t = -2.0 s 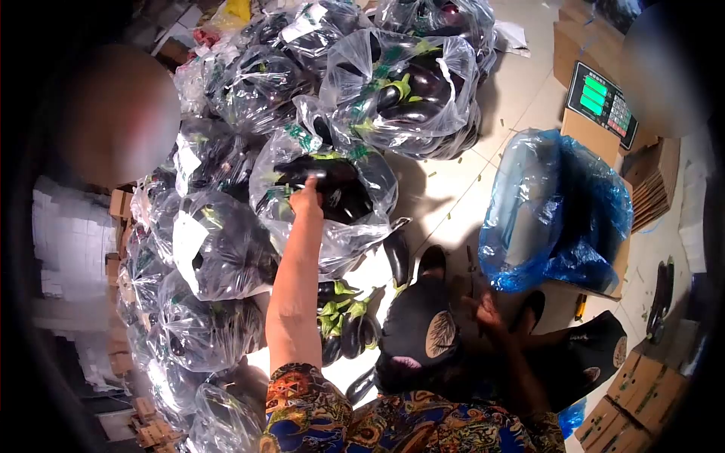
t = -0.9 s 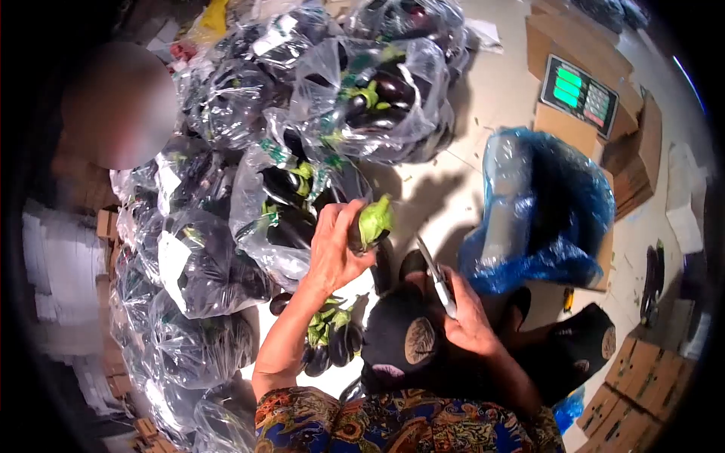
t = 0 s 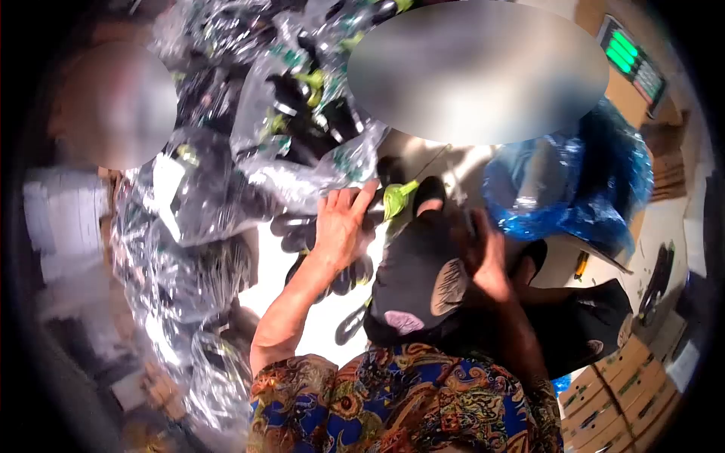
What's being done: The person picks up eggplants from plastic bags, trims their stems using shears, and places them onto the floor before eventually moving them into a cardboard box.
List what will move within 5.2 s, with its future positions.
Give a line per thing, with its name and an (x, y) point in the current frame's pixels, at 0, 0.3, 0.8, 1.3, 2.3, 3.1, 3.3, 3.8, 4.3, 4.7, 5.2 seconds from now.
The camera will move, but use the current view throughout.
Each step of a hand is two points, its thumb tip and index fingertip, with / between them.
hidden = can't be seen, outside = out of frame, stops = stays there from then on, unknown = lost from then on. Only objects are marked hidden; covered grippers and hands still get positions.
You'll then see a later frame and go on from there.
metal shears: (470, 226) (469, 219) (471, 215) (467, 218) (468, 200) (474, 201) (476, 201) (466, 196) (465, 206) (464, 211) (482, 211)
purple eggplant: (365, 207) (338, 286) (348, 309) stops
purple eggplant: hidden hidden hidden (297, 129) (378, 143) (409, 178) (410, 177) (407, 174) (385, 180) (381, 182) (248, 193)
left hand: (363, 227)/(373, 185) (350, 300)/(346, 269) (325, 237)/(322, 218) (301, 118)/(272, 120) (387, 167)/(409, 104) (405, 196)/(445, 151) (407, 197)/(445, 151) (410, 195)/(434, 151) (413, 206)/(440, 165) (411, 202)/(431, 163) (255, 227)/(185, 173)
right hand: (454, 234)/(465, 214) (457, 237)/(466, 221) (456, 237)/(466, 221) (456, 240)/(468, 222) (466, 232)/(471, 191) (476, 226)/(482, 188) (485, 211)/(478, 191) (473, 220)/(472, 195) (455, 237)/(464, 198) (458, 226)/(464, 205) (465, 231)/(475, 217)

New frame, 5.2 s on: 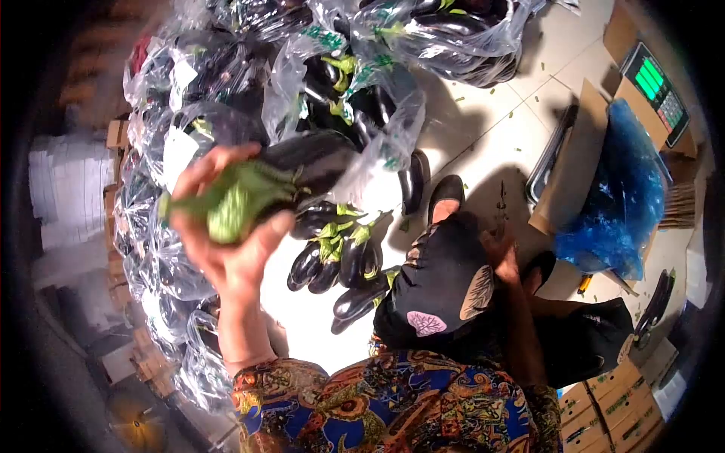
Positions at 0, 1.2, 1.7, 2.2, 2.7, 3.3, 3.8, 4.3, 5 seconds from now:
metal shears: (501, 217) (495, 233) (488, 230) (478, 228) (482, 193) (494, 201) (491, 213) (492, 217) (494, 221)
purple eggplant: (283, 176) (329, 300) stops
purple eggplant: hidden hidden hidden (318, 120) (340, 116) (430, 166) (359, 235) (387, 248) (391, 222)
left hand: (289, 214)/(210, 146) (334, 227)/(331, 202) (326, 187)/(333, 196) (314, 120)/(291, 107) (370, 126)/(362, 85) (450, 184)/(469, 148) (377, 239)/(373, 210) (399, 226)/(384, 210) (327, 98)/(332, 85)
right hand: (482, 235)/(492, 222) (474, 243)/(485, 227) (472, 248)/(482, 232) (468, 247)/(478, 233) (472, 237)/(489, 197) (481, 236)/(499, 205) (474, 228)/(481, 221) (477, 238)/(488, 227) (481, 235)/(491, 234)

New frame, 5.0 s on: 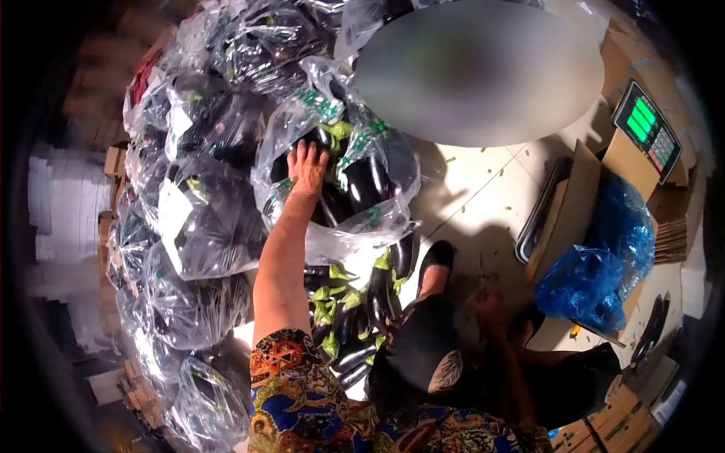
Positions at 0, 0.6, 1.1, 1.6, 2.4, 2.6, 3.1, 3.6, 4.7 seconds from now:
purple eggplant: (304, 153) (353, 196) (434, 265) (384, 279) (365, 327) stops
purple eggplant: (365, 181) (365, 181) (365, 181) (365, 181) (369, 177) (370, 177) (397, 262) (413, 288) (319, 308)
left hand: (319, 166)/(324, 151) (350, 214)/(340, 158) (439, 282)/(454, 226) (406, 294)/(399, 255) (362, 185)/(347, 177) (372, 197)/(340, 176) (377, 305)/(379, 238) (386, 326)/(404, 266) (319, 334)/(319, 298)
right hand: (470, 298)/(481, 295) (464, 306)/(478, 276) (482, 326)/(503, 281) (464, 307)/(476, 284) (461, 302)/(474, 286) (460, 302)/(475, 282) (468, 313)/(472, 278) (471, 318)/(478, 294) (468, 305)/(473, 297)

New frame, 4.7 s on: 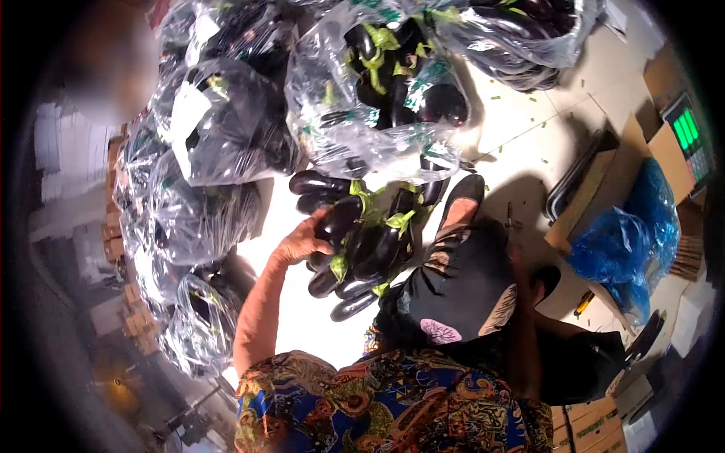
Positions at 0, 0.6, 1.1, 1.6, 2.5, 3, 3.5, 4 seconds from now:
purple eggplant: (338, 222) (310, 241) stops
purple eggplant: hidden hidden hidden (420, 86) (453, 178) (430, 171) (333, 212) (318, 187)
left hand: (333, 251)/(339, 211) (309, 195)/(314, 181) (427, 99)/(427, 84) (434, 70)/(421, 62) (470, 204)/(499, 167) (462, 208)/(499, 179) (363, 227)/(378, 201) (288, 196)/(284, 178)
right hand: (489, 249)/(495, 242) (490, 251)/(505, 242) (492, 251)/(500, 247) (487, 243)/(499, 230) (506, 250)/(523, 212) (506, 252)/(517, 218) (500, 246)/(509, 229) (490, 248)/(497, 232)

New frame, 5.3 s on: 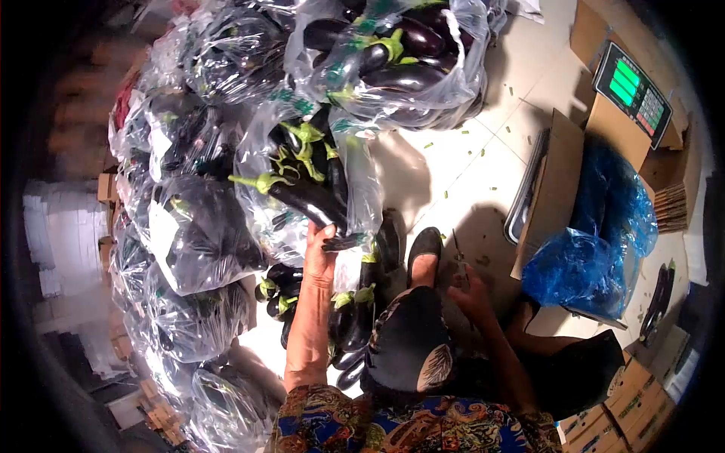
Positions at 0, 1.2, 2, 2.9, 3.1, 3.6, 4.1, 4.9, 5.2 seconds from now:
metal shears: (461, 264) (461, 264) hidden (470, 265) (467, 271) (445, 262) (447, 279) (466, 267) (462, 268)
purple eggplant: (308, 200) (383, 266) (291, 334) hidden hidden hidden hidden hidden hidden
purple eggplant: hidden hidden hidden (315, 138) (317, 128) (387, 216) (429, 233) (345, 263) (341, 260)
left hand: (331, 229)/(324, 207) (368, 296)/(352, 261) (297, 357)/(278, 335) (307, 140)/(293, 140) (303, 123)/(295, 130) (363, 219)/(358, 225) (422, 256)/(419, 251) (303, 262)/(307, 262) (307, 233)/(304, 223)
right hand: (451, 290)/(461, 265) (452, 294)/(464, 272) (459, 296)/(465, 283) (460, 291)/(478, 274) (455, 291)/(467, 275) (442, 298)/(453, 263) (443, 305)/(450, 277) (456, 292)/(466, 279) (451, 294)/(460, 277)

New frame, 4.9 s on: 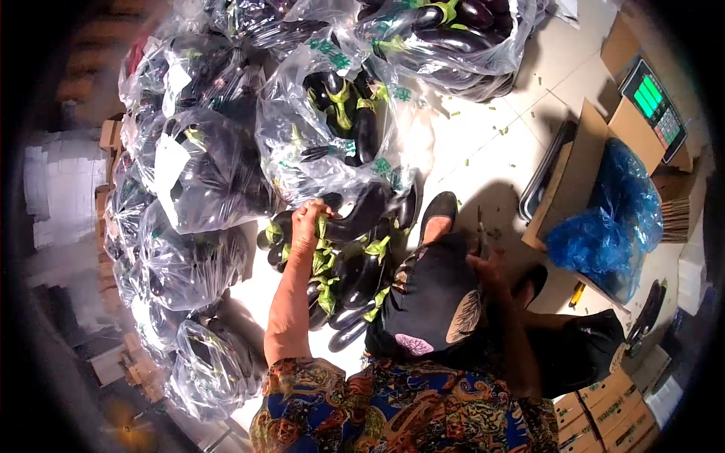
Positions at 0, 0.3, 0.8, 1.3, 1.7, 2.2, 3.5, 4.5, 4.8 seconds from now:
metal shears: (479, 236) (476, 235) (478, 233) (466, 212) (468, 214) (468, 215) hidden (479, 247) (478, 240)
purple eggplant: hidden hidden (336, 89) (397, 128) (409, 161) (412, 167) (297, 315) (306, 297) hidden
left hand: (321, 204)/(324, 206) (333, 172)/(332, 160) (350, 80)/(323, 76) (397, 139)/(404, 135) (410, 176)/(417, 168) (407, 182)/(419, 175) (313, 303)/(316, 299) (353, 171)/(350, 158) (375, 139)/(356, 121)
right hand: (468, 258)/(477, 247) (463, 258)/(472, 245) (467, 256)/(479, 237) (454, 243)/(467, 215) (457, 241)/(480, 211) (455, 241)/(470, 219) (482, 273)/(484, 277) (465, 255)/(465, 264) (462, 253)/(465, 264)

